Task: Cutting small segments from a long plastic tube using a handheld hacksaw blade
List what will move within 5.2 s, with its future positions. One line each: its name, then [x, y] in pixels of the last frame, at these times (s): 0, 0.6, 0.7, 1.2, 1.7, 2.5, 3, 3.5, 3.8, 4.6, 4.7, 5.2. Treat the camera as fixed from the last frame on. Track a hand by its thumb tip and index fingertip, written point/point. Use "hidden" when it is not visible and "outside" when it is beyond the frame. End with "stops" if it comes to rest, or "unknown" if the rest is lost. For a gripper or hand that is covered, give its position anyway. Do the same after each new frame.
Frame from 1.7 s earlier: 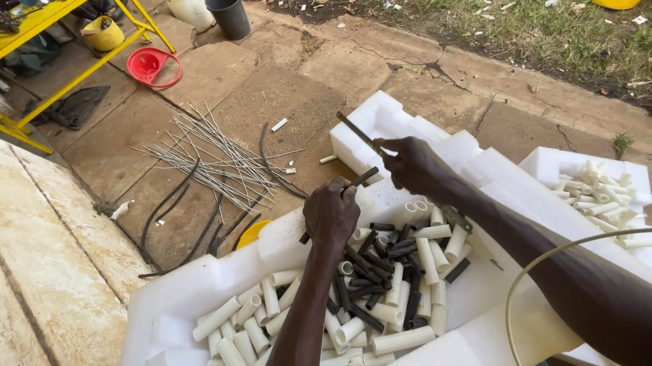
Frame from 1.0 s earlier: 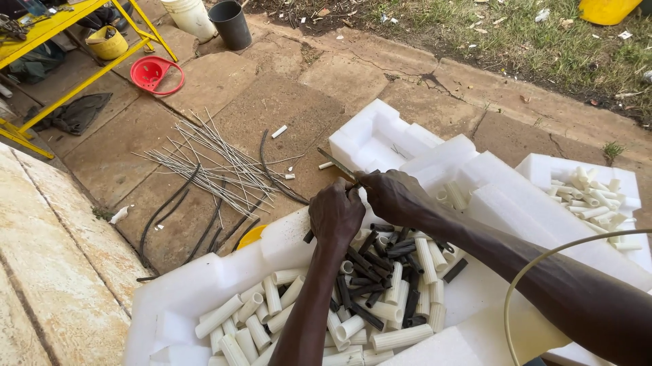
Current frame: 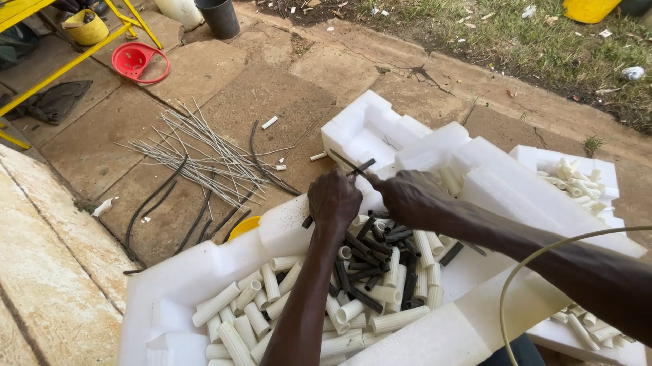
hacksaw blade: [375, 181] [374, 180] [375, 177] [368, 175] [366, 182] [366, 179] [374, 184] [369, 185] [359, 179] [360, 179] [364, 179] [369, 189]
right hand: [385, 192]/[372, 187] [381, 188]/[370, 186] [379, 189]/[367, 178] [374, 189]/[360, 173] [379, 200]/[367, 194] [369, 195]/[363, 196] [367, 201]/[365, 204] [380, 202]/[372, 197] [365, 194]/[358, 195] [365, 189]/[355, 188] [363, 190]/[358, 192] [376, 205]/[370, 203]

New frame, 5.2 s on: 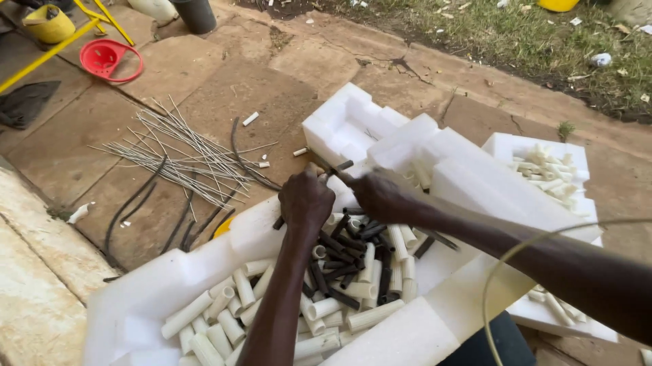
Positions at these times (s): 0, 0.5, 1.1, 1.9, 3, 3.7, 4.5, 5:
hacksaw blade: [352, 183] [365, 190] [385, 201] [395, 195] [353, 177] [382, 202] [349, 140] [353, 147]
long black plastic tube: [325, 178] [329, 176] [331, 178] [328, 177] [331, 176] [329, 179] [320, 169] [331, 196]
left hand: [325, 176]/[324, 177] [327, 177]/[326, 178] [334, 176]/[334, 179] [331, 177]/[332, 173] [332, 176]/[333, 177] [330, 175]/[330, 176] [327, 160]/[334, 162] [328, 155]/[332, 157]
right hand: [360, 198]/[354, 197] [370, 196]/[353, 179] [387, 225]/[372, 213] [397, 194]/[379, 179] [358, 184]/[343, 177] [384, 215]/[370, 205] [347, 146]/[349, 158] [344, 141]/[344, 170]

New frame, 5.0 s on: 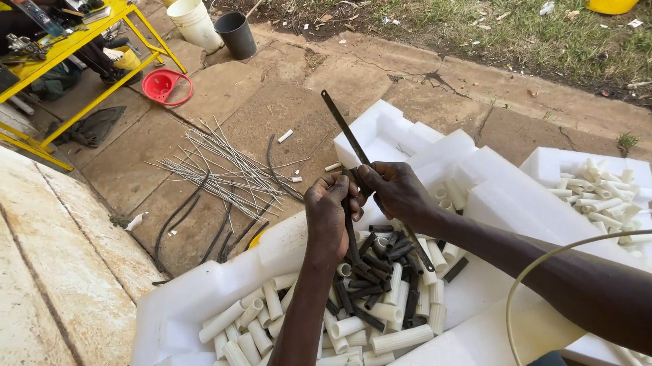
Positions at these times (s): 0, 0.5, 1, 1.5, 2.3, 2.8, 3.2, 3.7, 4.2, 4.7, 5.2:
hacksaw blade: [369, 169] [359, 185] [333, 214] [345, 221] [346, 220] [339, 220] [336, 222] [346, 223] [375, 214] [360, 210] [366, 204]
long black plastic tube: [347, 216] [331, 232] [325, 236] [327, 237] [329, 233] [332, 230] [331, 232] [330, 233] [325, 237] [326, 243] [330, 242]
left hand: [345, 177]/[349, 178] [333, 219]/[336, 220] [321, 227]/[323, 226] [323, 227]/[326, 224] [327, 223]/[333, 221] [326, 225]/[329, 222] [323, 223]/[327, 223] [326, 225]/[331, 223] [322, 223]/[328, 219] [327, 216]/[337, 210] [334, 215]/[339, 209]
right hand: [359, 163]/[360, 191] [359, 188]/[368, 202] [345, 224]/[343, 227] [354, 231]/[364, 237] [352, 222]/[359, 238] [349, 228]/[353, 231] [342, 231]/[351, 240] [359, 239]/[355, 234] [369, 222]/[370, 223] [347, 216]/[358, 225] [348, 211]/[362, 222]

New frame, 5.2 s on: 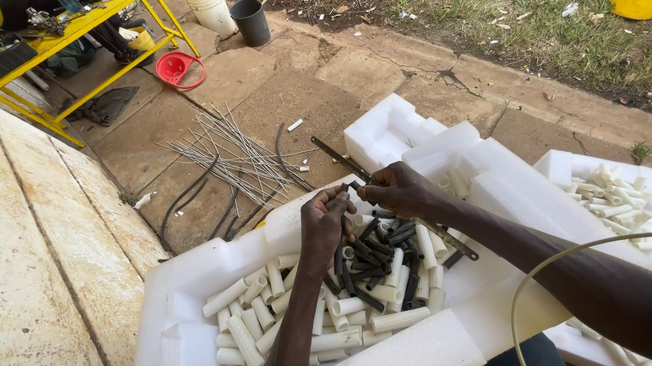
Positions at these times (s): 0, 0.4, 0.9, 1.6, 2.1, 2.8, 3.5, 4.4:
hacksaw blade: [377, 186] [369, 188] [361, 195] [348, 205] [358, 208] [354, 210] [353, 171] [369, 188]
left hand: [346, 194]/[350, 190] [343, 201]/[341, 199] [339, 205]/[339, 205] [341, 203]/[340, 204] [344, 205]/[344, 204] [339, 203]/[340, 203] [345, 198]/[352, 193] [356, 191]/[359, 191]
right hand: [360, 192]/[372, 205] [364, 191]/[377, 200] [370, 208]/[372, 200] [358, 216]/[366, 219] [364, 221]/[374, 226] [364, 225]/[372, 226] [348, 179]/[357, 183] [357, 186]/[357, 206]

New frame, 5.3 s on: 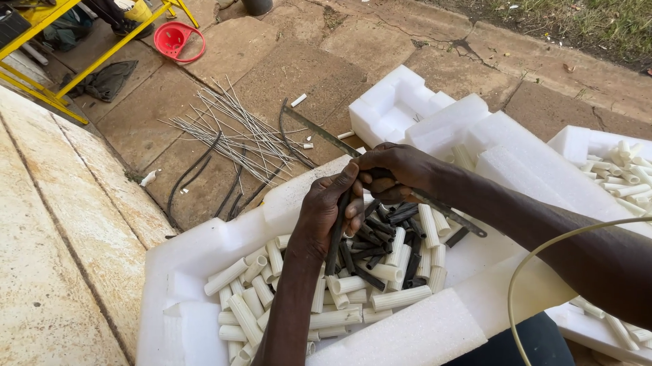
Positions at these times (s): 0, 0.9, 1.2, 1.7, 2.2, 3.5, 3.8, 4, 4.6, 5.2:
hacksaw blade: [365, 161] [392, 175] [389, 156] [396, 130] [401, 138] [382, 148] [381, 151] [378, 161] [379, 164] [390, 176]
long black plastic tube: [339, 219] [329, 206] [343, 190] [350, 175] [349, 173] [351, 168] [350, 166] [347, 168] [353, 163] [355, 166]
left hand: [351, 166]/[364, 193] [311, 155]/[340, 166] [344, 174]/[353, 167] [349, 178]/[347, 171] [351, 174]/[348, 170] [355, 168]/[354, 165] [356, 166]/[356, 161] stops
right hand: [355, 162]/[369, 183] [347, 165]/[355, 192] [355, 153]/[359, 172] [375, 146]/[369, 148] [396, 139]/[388, 130] [383, 156]/[381, 159] [378, 152]/[368, 139] [370, 164]/[361, 151] [378, 169]/[370, 169] [390, 182]/[382, 189]

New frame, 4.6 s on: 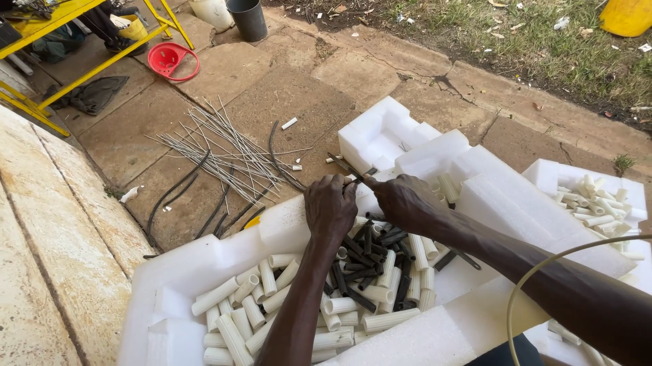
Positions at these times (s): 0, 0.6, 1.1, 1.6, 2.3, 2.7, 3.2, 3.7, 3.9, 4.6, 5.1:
hacksaw blade: [373, 187] [384, 198] [386, 200] [380, 199] [391, 199] [391, 199] [371, 187] [367, 182] [394, 197] [397, 199] [404, 201]
right hand: [373, 191]/[364, 191] [383, 204]/[376, 210] [376, 200]/[376, 211] [371, 198]/[374, 217] [381, 199]/[385, 215] [380, 201]/[384, 211] [369, 189]/[361, 190] [351, 183]/[362, 197] [385, 193]/[387, 207] [386, 195]/[394, 215] [394, 202]/[388, 205]

